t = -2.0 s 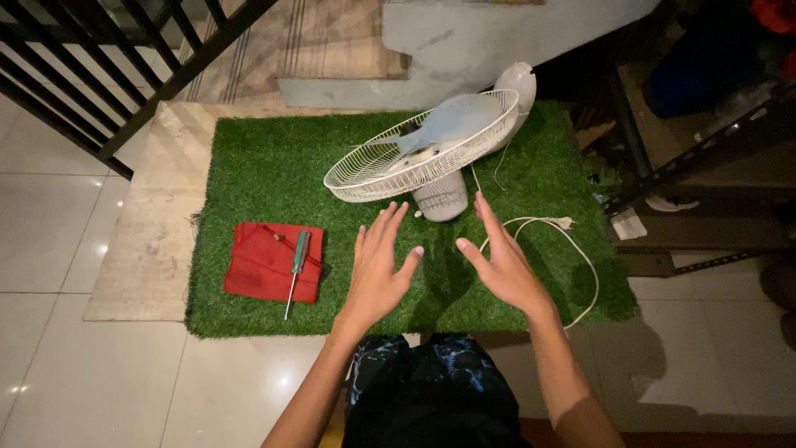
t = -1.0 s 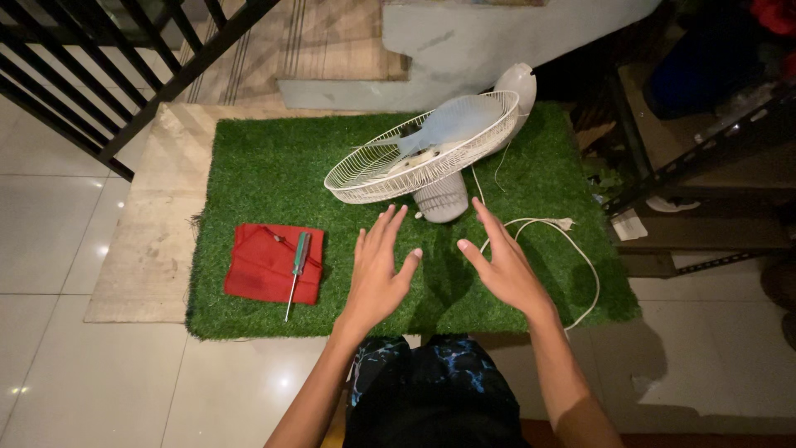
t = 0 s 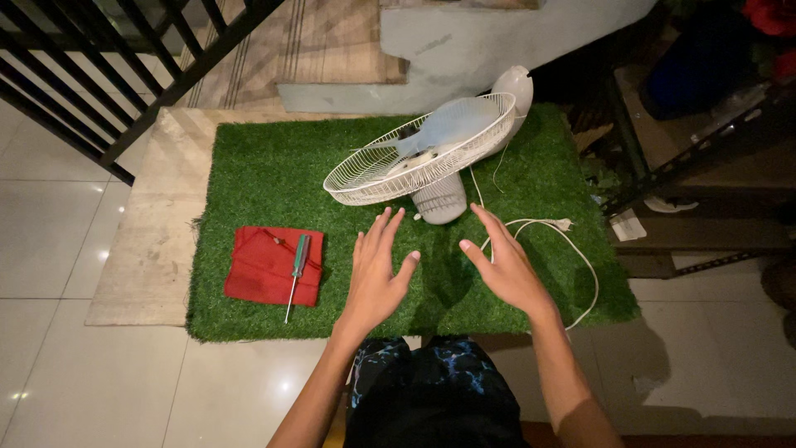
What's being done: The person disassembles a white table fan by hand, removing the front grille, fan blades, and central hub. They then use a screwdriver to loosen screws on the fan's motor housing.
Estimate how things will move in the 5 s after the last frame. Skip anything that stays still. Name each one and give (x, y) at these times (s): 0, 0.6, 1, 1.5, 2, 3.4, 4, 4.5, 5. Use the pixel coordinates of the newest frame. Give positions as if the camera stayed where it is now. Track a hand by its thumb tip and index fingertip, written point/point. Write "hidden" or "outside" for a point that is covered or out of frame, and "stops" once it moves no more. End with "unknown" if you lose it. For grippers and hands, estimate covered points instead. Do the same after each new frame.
white table fan with wire grille: (432, 159) (433, 161) (433, 162) (451, 171) (474, 179) (449, 156) (451, 169) (437, 171) (437, 169)
translucent blue three-blade propeller: (437, 131) (437, 132) (436, 133) (442, 148) (476, 164) (451, 146) (454, 168) (436, 171) (438, 167)
black round hub cap: hidden hidden hidden (436, 137) (476, 153) (453, 142) (456, 169) (437, 169) (439, 165)
left hand: (416, 255)/(399, 210) (366, 170)/(350, 160) (369, 184)/(332, 184) (378, 195)/(343, 189) (399, 201)/(365, 184) (372, 202)/(345, 174) (372, 234)/(343, 202) (363, 248)/(334, 220) (445, 183)/(424, 136)
right hand: (463, 243)/(478, 205) (481, 156)/(494, 117) (475, 168)/(486, 135) (487, 218)/(507, 191) (544, 258)/(545, 245) (501, 238)/(523, 220) (501, 260)/(513, 242) (501, 256)/(520, 230) (504, 251)/(522, 226)

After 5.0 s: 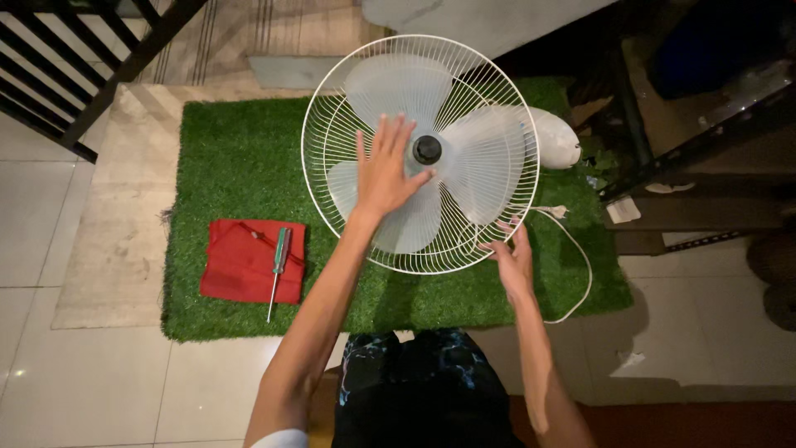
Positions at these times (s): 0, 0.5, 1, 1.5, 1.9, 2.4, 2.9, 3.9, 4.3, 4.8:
translucent blue three-blade propeller: (425, 153) (425, 145) (420, 149) (418, 140) stops
black round hub cap: (427, 149) (426, 142) (423, 142) (420, 132) stops
left hand: (432, 172)/(408, 120) (434, 167)/(411, 124) (430, 167)/(408, 124) (424, 159)/(403, 119) (422, 155)/(400, 118) (427, 157)/(399, 119) (426, 157)/(399, 119) stops
right hand: (496, 242)/(515, 215) (530, 212)/(546, 201) (425, 153)/(415, 122) (410, 141)/(427, 123) (425, 152)/(439, 149) (428, 159)/(429, 119) (429, 152)/(429, 110) (427, 147)/(433, 109) (433, 148)/(435, 117) (419, 145)/(416, 113)

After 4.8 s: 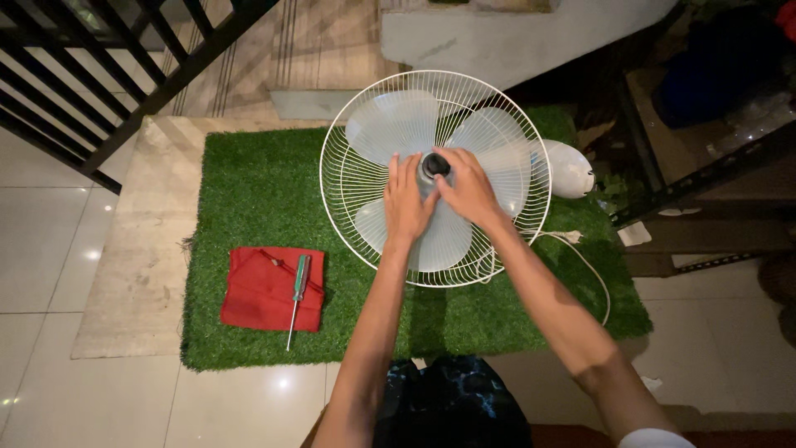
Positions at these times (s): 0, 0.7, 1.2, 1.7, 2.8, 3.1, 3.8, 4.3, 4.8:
right hand: (439, 179)/(436, 148) (433, 173)/(436, 155) (432, 171)/(439, 154) (434, 169)/(445, 152) (434, 164)/(439, 149) (430, 173)/(439, 157) (427, 171)/(433, 147) stops

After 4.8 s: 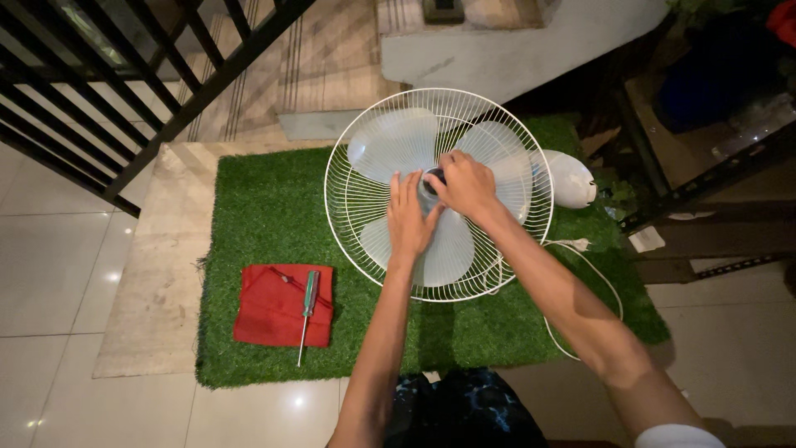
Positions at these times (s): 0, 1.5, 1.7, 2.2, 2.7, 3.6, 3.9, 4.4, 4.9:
right hand: (429, 179)/(443, 167) (428, 185)/(434, 162) (433, 198)/(422, 168) (428, 183)/(436, 167) (429, 186)/(431, 167) (432, 176)/(442, 163) (430, 182)/(432, 169) (433, 189)/(425, 169) (424, 175)/(437, 162)

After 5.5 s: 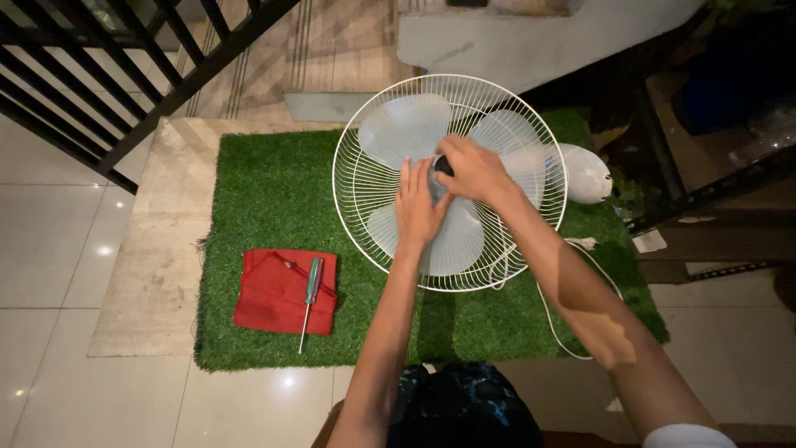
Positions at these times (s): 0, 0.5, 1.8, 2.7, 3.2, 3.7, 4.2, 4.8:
white table fan with wire grille: (449, 182) (449, 181) (448, 182) (451, 181) (460, 172) stops
translucent blue three-blade propeller: (444, 175) (444, 175) (444, 175) (449, 170) (460, 159) (470, 159) (461, 161) (461, 161)
black round hub cap: (445, 167) (447, 166) (447, 166) (492, 162) (516, 187) (532, 192) (488, 184) (306, 232)
left hand: (453, 196)/(428, 158) (454, 195)/(428, 158) (451, 195)/(427, 157) (456, 190)/(429, 155) (458, 188)/(438, 149) (469, 200)/(458, 161) (473, 195)/(467, 184) (302, 240)/(305, 235)
right hand: (440, 176)/(441, 153) (440, 177)/(455, 154) (440, 172)/(455, 146) (482, 176)/(503, 152) (509, 200)/(527, 176) (525, 203)/(542, 183) (480, 204)/(495, 173) (330, 262)/(320, 227)

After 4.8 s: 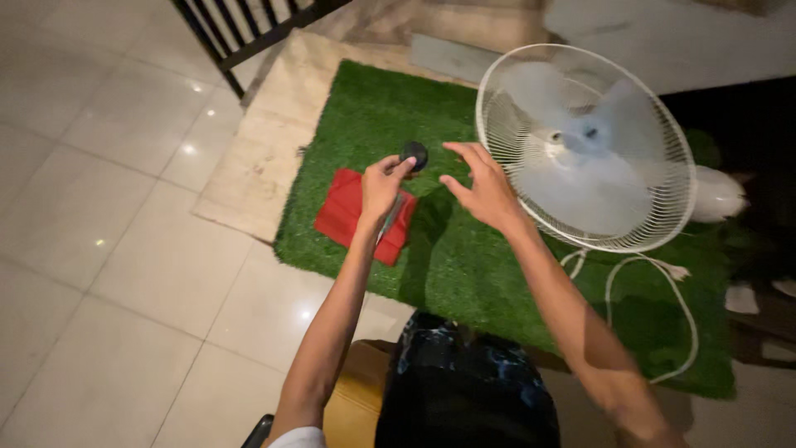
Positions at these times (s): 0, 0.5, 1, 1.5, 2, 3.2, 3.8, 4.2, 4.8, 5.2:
white table fan with wire grille: (582, 149) (582, 149) (582, 149) (582, 149) (582, 149) (565, 151) (565, 152) (568, 151) (573, 150) (566, 144)
translucent blue three-blade propeller: (585, 134) (585, 134) (585, 134) (585, 134) (585, 134) (584, 128) (581, 130) (584, 128) (598, 123) outside
black round hub cap: (414, 156) (360, 156) stops
left hand: (410, 161)/(410, 159) (358, 155)/(352, 152) (361, 163)/(351, 150) (372, 145)/(353, 126) (521, 125)/(529, 119) (544, 163)/(551, 140) (547, 154)/(551, 136) (552, 152)/(557, 130) (562, 151)/(561, 125) (555, 164)/(557, 123)
right hand: (442, 180)/(447, 143) (426, 179)/(426, 153) (430, 178)/(429, 156) (452, 165)/(448, 142) (605, 136)/(607, 119) (559, 143)/(586, 108) (556, 147)/(577, 111) (559, 149)/(579, 114) (571, 137)/(601, 99) (772, 74)/outside

